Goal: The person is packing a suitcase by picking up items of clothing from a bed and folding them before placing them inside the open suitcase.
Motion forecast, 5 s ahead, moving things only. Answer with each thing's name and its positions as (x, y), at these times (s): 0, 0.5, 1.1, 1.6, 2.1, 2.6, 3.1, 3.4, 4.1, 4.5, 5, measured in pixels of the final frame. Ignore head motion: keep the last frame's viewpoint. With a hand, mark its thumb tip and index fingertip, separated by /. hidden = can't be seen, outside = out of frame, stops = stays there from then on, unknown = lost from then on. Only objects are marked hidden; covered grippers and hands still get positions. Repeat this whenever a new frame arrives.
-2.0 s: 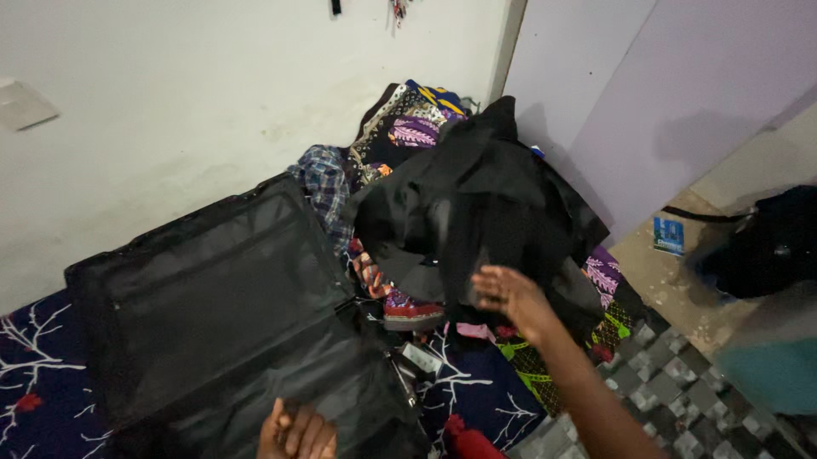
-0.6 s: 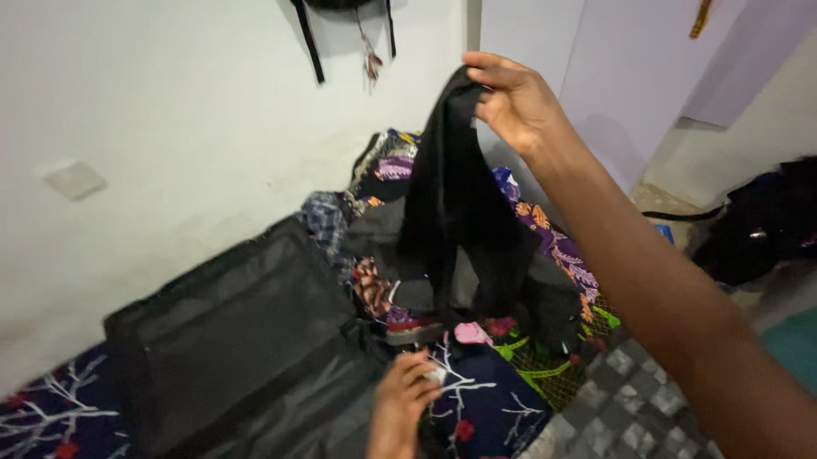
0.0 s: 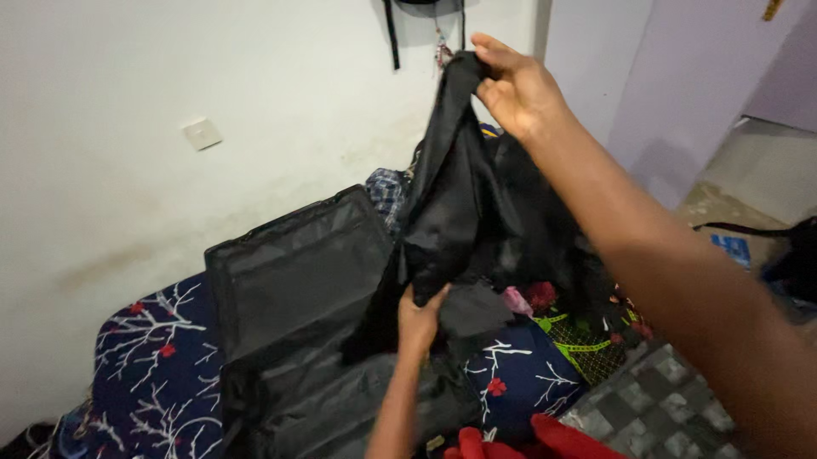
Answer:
black garment: (440, 223) (436, 311) (454, 310) (507, 267) (521, 223) (559, 208) (548, 209) (546, 219) (530, 232) (518, 244) (518, 240)
left hand: (449, 286)/(438, 275) (395, 251)/(404, 251) (402, 250)/(389, 269) (414, 174)/(416, 180) (472, 153)/(476, 165) (498, 221)/(485, 222) (485, 273)/(473, 263) (470, 303)/(466, 300) (458, 347)/(439, 344) (461, 417)/(445, 421) (467, 438)/(457, 440)
right hand: (483, 53)/(473, 40) (443, 277)/(423, 246) (514, 250)/(482, 224) (538, 191)/(522, 178) (546, 160)/(527, 153) (560, 116)/(537, 105) (573, 105)/(552, 101) (585, 120)/(557, 116) (556, 224)/(556, 206) (553, 336)/(552, 334) (527, 335)/(534, 340)

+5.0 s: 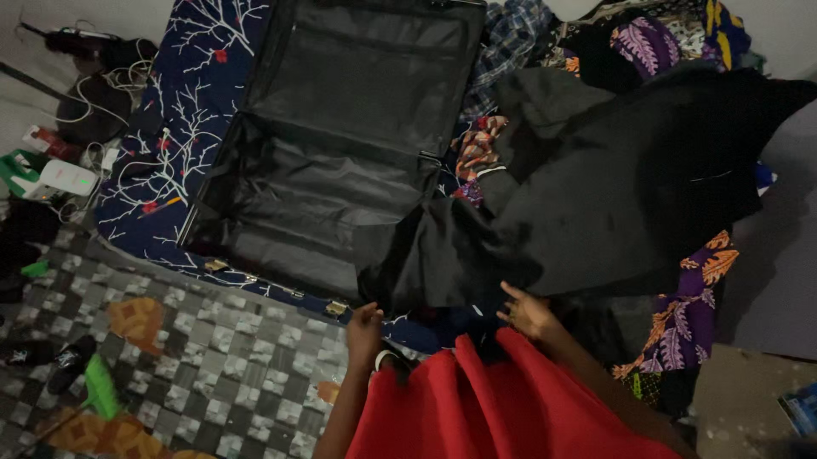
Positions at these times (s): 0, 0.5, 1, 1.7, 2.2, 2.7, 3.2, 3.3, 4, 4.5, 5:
black garment: (587, 204) (584, 206) (602, 203) (612, 203) (592, 207) (627, 217) (626, 215) (623, 211) (616, 218) (623, 232) (630, 226)
left hand: (379, 312)/(374, 305) (406, 306)/(405, 300) (460, 299)/(471, 306) (389, 257)/(416, 245) (393, 230)/(404, 232) (480, 289)/(481, 255) (463, 267)/(474, 260) (439, 256)/(456, 253) (424, 256)/(419, 258) (476, 286)/(455, 290) (482, 287)/(471, 262)
right hand: (506, 285)/(511, 290) (505, 265)/(488, 258) (519, 260)/(493, 277) (559, 279)/(536, 268) (524, 277)/(524, 287) (462, 272)/(488, 211) (523, 248)/(507, 242) (525, 258)/(508, 249) (503, 342)/(472, 291) (496, 261)/(472, 241) (505, 258)/(486, 246)

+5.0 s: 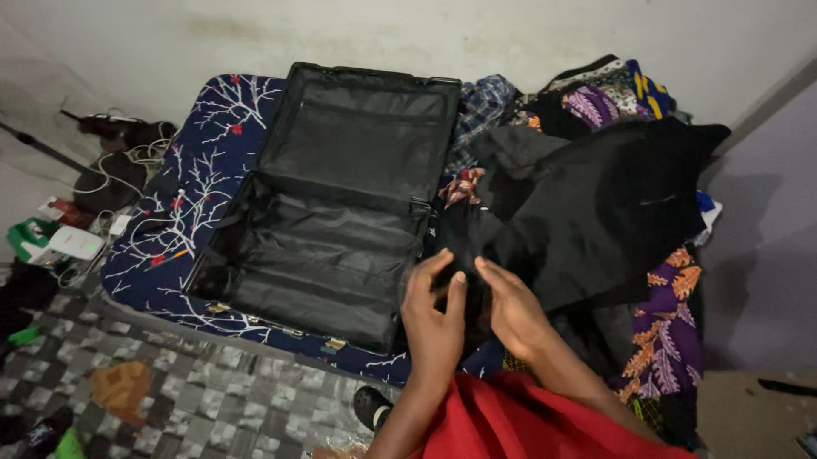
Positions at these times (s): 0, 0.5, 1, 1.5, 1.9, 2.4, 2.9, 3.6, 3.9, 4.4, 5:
black garment: (581, 223) (581, 226) (579, 224) (575, 223) (576, 223) (580, 228) (523, 242) (435, 266) (414, 272) (411, 283) (521, 243)
left hand: (463, 275)/(453, 257) (429, 264)/(429, 258) (427, 268)/(437, 273) (444, 272)/(445, 271) (451, 274)/(451, 268) (436, 272)/(436, 266) (303, 289)/(299, 282) (187, 301)/(194, 299) (207, 291)/(223, 293) (243, 276)/(250, 269) (418, 276)/(418, 267)
right hand: (486, 266)/(470, 260) (469, 276)/(456, 286) (473, 267)/(477, 274) (452, 286)/(454, 261) (448, 298)/(442, 250) (467, 295)/(461, 265) (497, 277)/(486, 269) (530, 323)/(529, 316) (470, 363)/(471, 337) (432, 376)/(432, 338) (412, 353)/(468, 299)

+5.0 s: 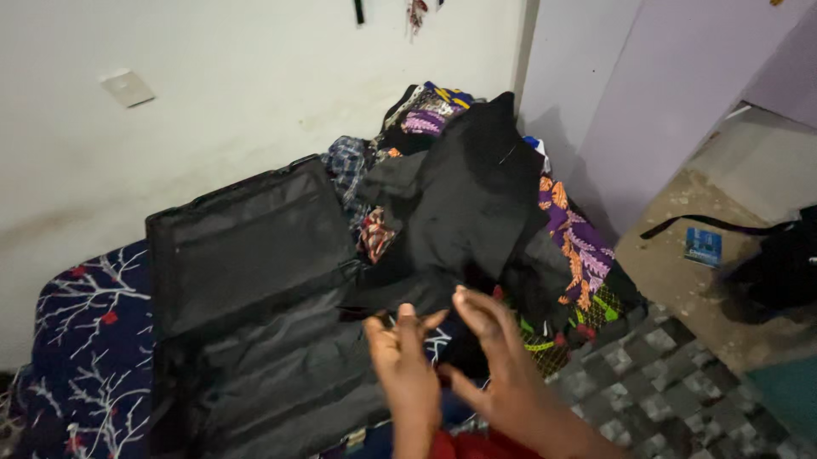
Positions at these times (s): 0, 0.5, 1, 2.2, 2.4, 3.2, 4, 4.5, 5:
black garment: (460, 236) (502, 162) (492, 184) (479, 214) (477, 215) (482, 198) (478, 201) (485, 192) (492, 175)
left hand: (403, 311)/(395, 307) (497, 223)/(487, 214) (442, 266)/(441, 263) (440, 304)/(447, 314) (430, 302)/(448, 308) (430, 309)/(432, 309) (438, 293)/(447, 300) (460, 251)/(469, 258) (482, 212)/(490, 222)
right hand: (443, 372)/(458, 295) (536, 214)/(523, 193) (536, 115)/(528, 106) (512, 130)/(518, 134) (508, 132)/(515, 137) (518, 94)/(522, 92) (475, 194)/(468, 180) (529, 213)/(505, 187) (530, 233)/(529, 189)

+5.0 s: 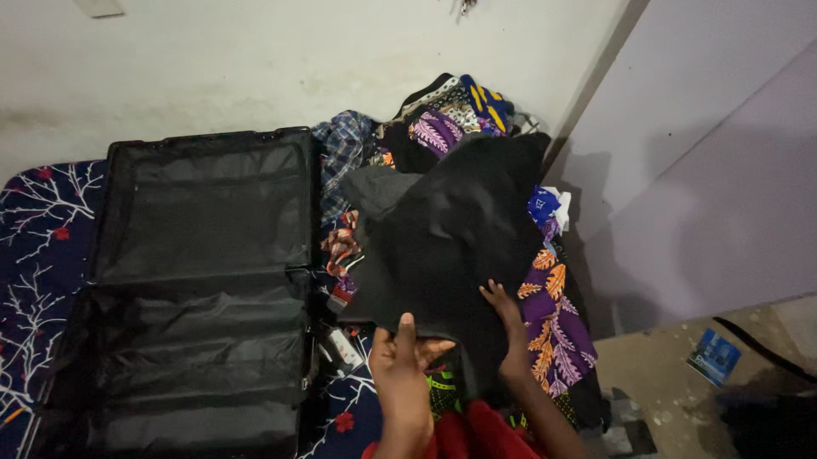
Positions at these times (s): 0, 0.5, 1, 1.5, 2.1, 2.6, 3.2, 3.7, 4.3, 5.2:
black garment: (447, 261) (467, 249) (486, 249) (477, 255) (475, 257) (478, 265) (470, 294) (471, 315) (381, 373) outside
left hand: (405, 316)/(415, 328) (487, 291)/(477, 314) (463, 240)/(451, 223) (421, 264)/(403, 248) (404, 263)/(401, 272) (392, 277)/(390, 270) (401, 308)/(409, 314) (439, 300)/(457, 301) (329, 350)/(357, 338) outside
right hand: (472, 342)/(491, 289) (517, 338)/(515, 318) (523, 310)/(522, 304) (527, 312)/(524, 311) (539, 304)/(540, 297) (561, 280)/(567, 281) (532, 313)/(532, 321) (493, 330)/(494, 321) (406, 380)/(418, 378) outside

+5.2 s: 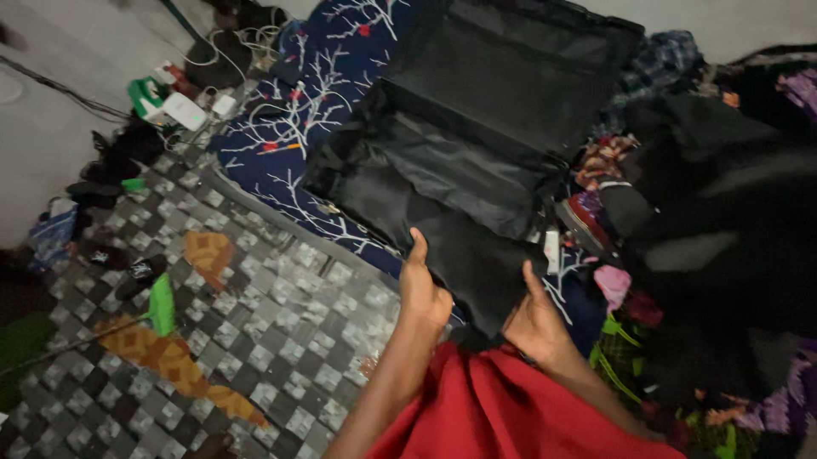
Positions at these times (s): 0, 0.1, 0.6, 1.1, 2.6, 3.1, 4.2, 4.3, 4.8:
black garment: (470, 268) (453, 244) (387, 144) (336, 75) (337, 119) (342, 120) (377, 168) stops
left hand: (414, 229)/(441, 221) (406, 226)/(434, 220) (387, 203)/(409, 202) (359, 177)/(377, 183) (336, 208)/(348, 217) (333, 204)/(345, 211) (418, 213)/(436, 213) (428, 215)/(445, 214) (458, 225)/(476, 225)
right hand: (529, 266)/(496, 262) (523, 254)/(488, 254) (464, 215)/(466, 213) (401, 147)/(412, 151) (386, 195)/(400, 184) (379, 192)/(390, 183) (604, 273)/(596, 273) (621, 288)/(613, 285) (655, 293)/(646, 288)

